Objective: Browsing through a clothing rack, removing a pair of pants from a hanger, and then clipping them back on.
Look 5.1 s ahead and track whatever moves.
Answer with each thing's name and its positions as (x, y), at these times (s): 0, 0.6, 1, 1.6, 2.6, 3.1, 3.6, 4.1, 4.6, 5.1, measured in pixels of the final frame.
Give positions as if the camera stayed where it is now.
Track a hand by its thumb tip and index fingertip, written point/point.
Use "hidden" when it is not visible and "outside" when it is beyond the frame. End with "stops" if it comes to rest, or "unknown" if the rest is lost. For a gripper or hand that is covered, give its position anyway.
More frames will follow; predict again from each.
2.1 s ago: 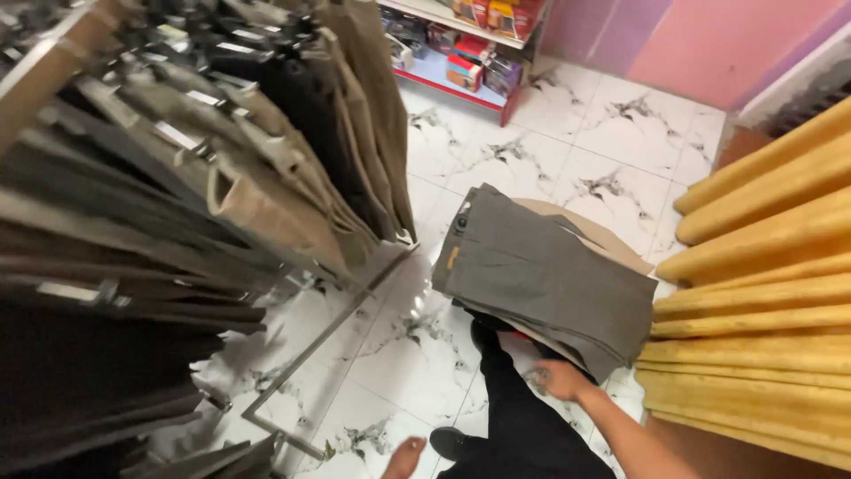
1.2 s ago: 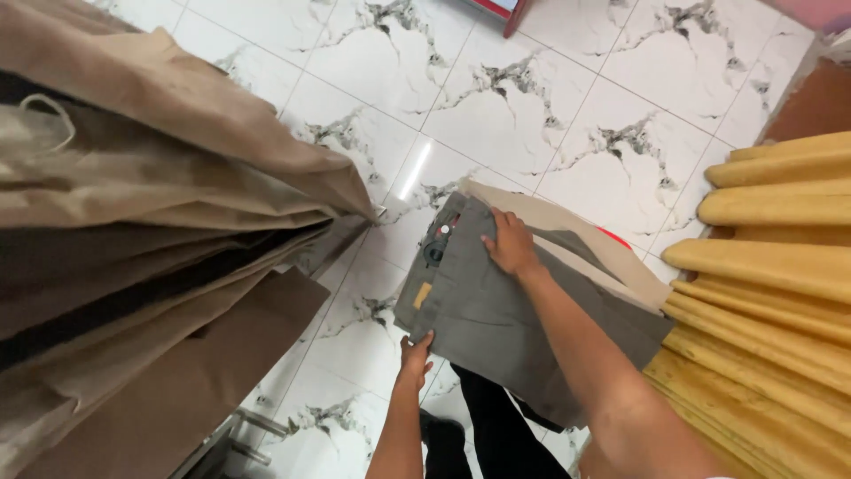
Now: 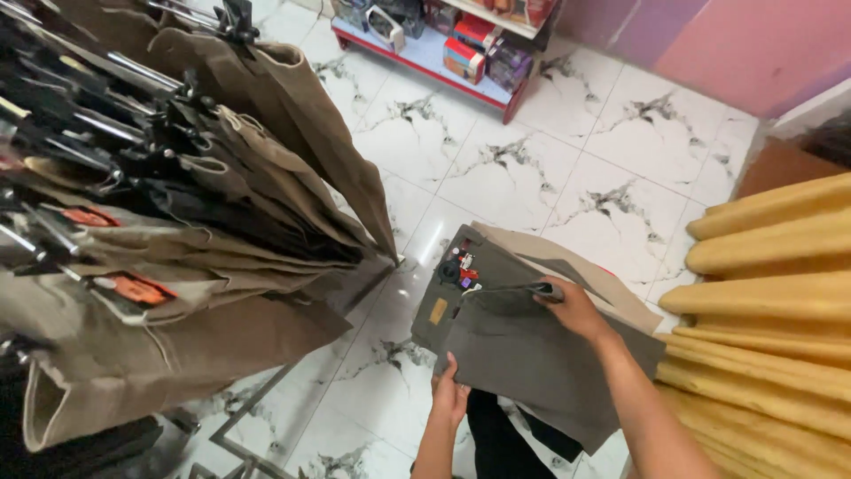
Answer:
gray pants: (532, 349) (633, 438) outside outside outside outside outside outside outside outside
left hand: (451, 352)/(457, 350) (522, 393)/(507, 379) outside outside outside outside outside outside outside outside
right hand: (535, 294)/(536, 283) (799, 404)/(824, 375) outside unknown

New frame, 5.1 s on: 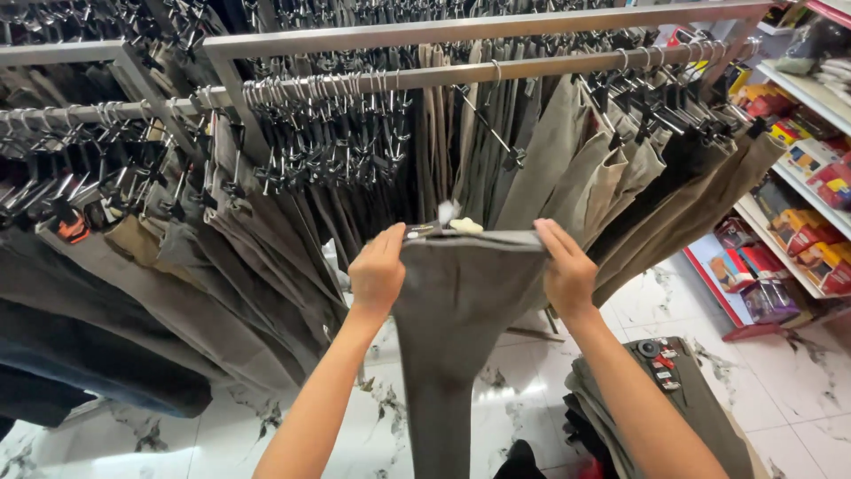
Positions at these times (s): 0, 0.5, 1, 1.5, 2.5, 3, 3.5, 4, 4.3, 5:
gray pants: (455, 313) (458, 351) (462, 312) (464, 350) (455, 346) (447, 311) (467, 292) (483, 259) (477, 248) (469, 280)
left hand: (386, 255)/(401, 238) (407, 340)/(409, 334) (393, 248)/(406, 232) (409, 332)/(415, 323) (381, 309)/(375, 299) (380, 302)/(364, 291) (398, 256)/(391, 247) (425, 238)/(421, 231) (435, 239)/(429, 233) (420, 247)/(419, 241)
right hand: (560, 249)/(534, 231) (535, 332)/(519, 326) (557, 242)/(535, 228) (538, 335)/(524, 330) (548, 305)/(540, 293) (539, 276)/(527, 271) (555, 235)/(546, 234) (562, 204)/(557, 196) (535, 126)/(533, 123) (495, 68)/(499, 64)

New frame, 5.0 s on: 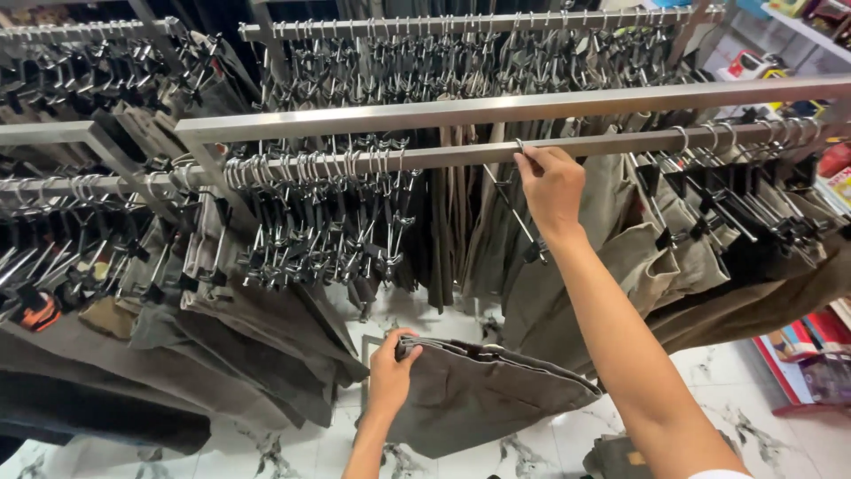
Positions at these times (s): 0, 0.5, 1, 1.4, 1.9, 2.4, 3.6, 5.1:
gray pants: (472, 397) (468, 373) (453, 358) (438, 371) (427, 381) (442, 383) (427, 365) (454, 372)
metal hanger with black clips: (512, 209) (503, 216) (500, 297) (504, 303) (488, 322) (490, 325) (465, 310) (480, 300)
left hand: (419, 348)/(418, 342) (419, 345)/(418, 339) (423, 338)/(408, 311) (420, 332)/(407, 319) (421, 343)/(409, 319) (428, 346)/(419, 323) (413, 320)/(406, 315) (459, 327)/(424, 309)
right hand: (519, 155)/(523, 151) (524, 168)/(523, 160) (534, 246)/(535, 236) (539, 251)/(541, 243) (524, 264)/(524, 257) (527, 265)/(528, 257) (482, 287)/(490, 255) (457, 304)/(460, 295)

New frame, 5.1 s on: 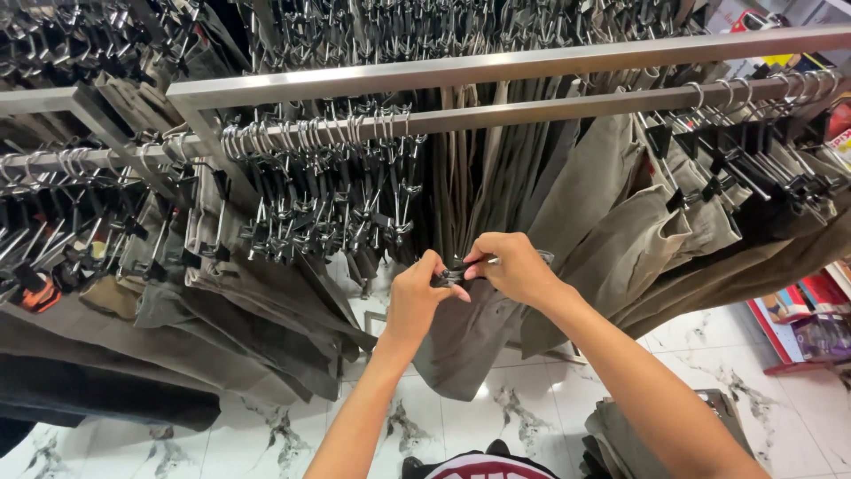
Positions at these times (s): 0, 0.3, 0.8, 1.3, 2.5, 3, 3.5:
gray pants: (468, 339) (460, 347) (461, 348) (449, 357) (427, 344) (427, 349) (472, 364)
metal hanger with black clips: (489, 269) (487, 270) (506, 279) (493, 293) (392, 297) (381, 311) (395, 319)
left hand: (471, 295)/(435, 279) (471, 288)/(436, 274) (463, 299)/(426, 283) (449, 307)/(408, 293) (326, 320)/(302, 319) (316, 336)/(287, 339) (467, 324)/(455, 292)
right hand: (468, 272)/(471, 263) (465, 276)/(465, 262) (549, 243)/(522, 215) (511, 307)/(516, 258) (506, 281)/(506, 267) (488, 286)/(488, 287) (493, 298)/(490, 303)

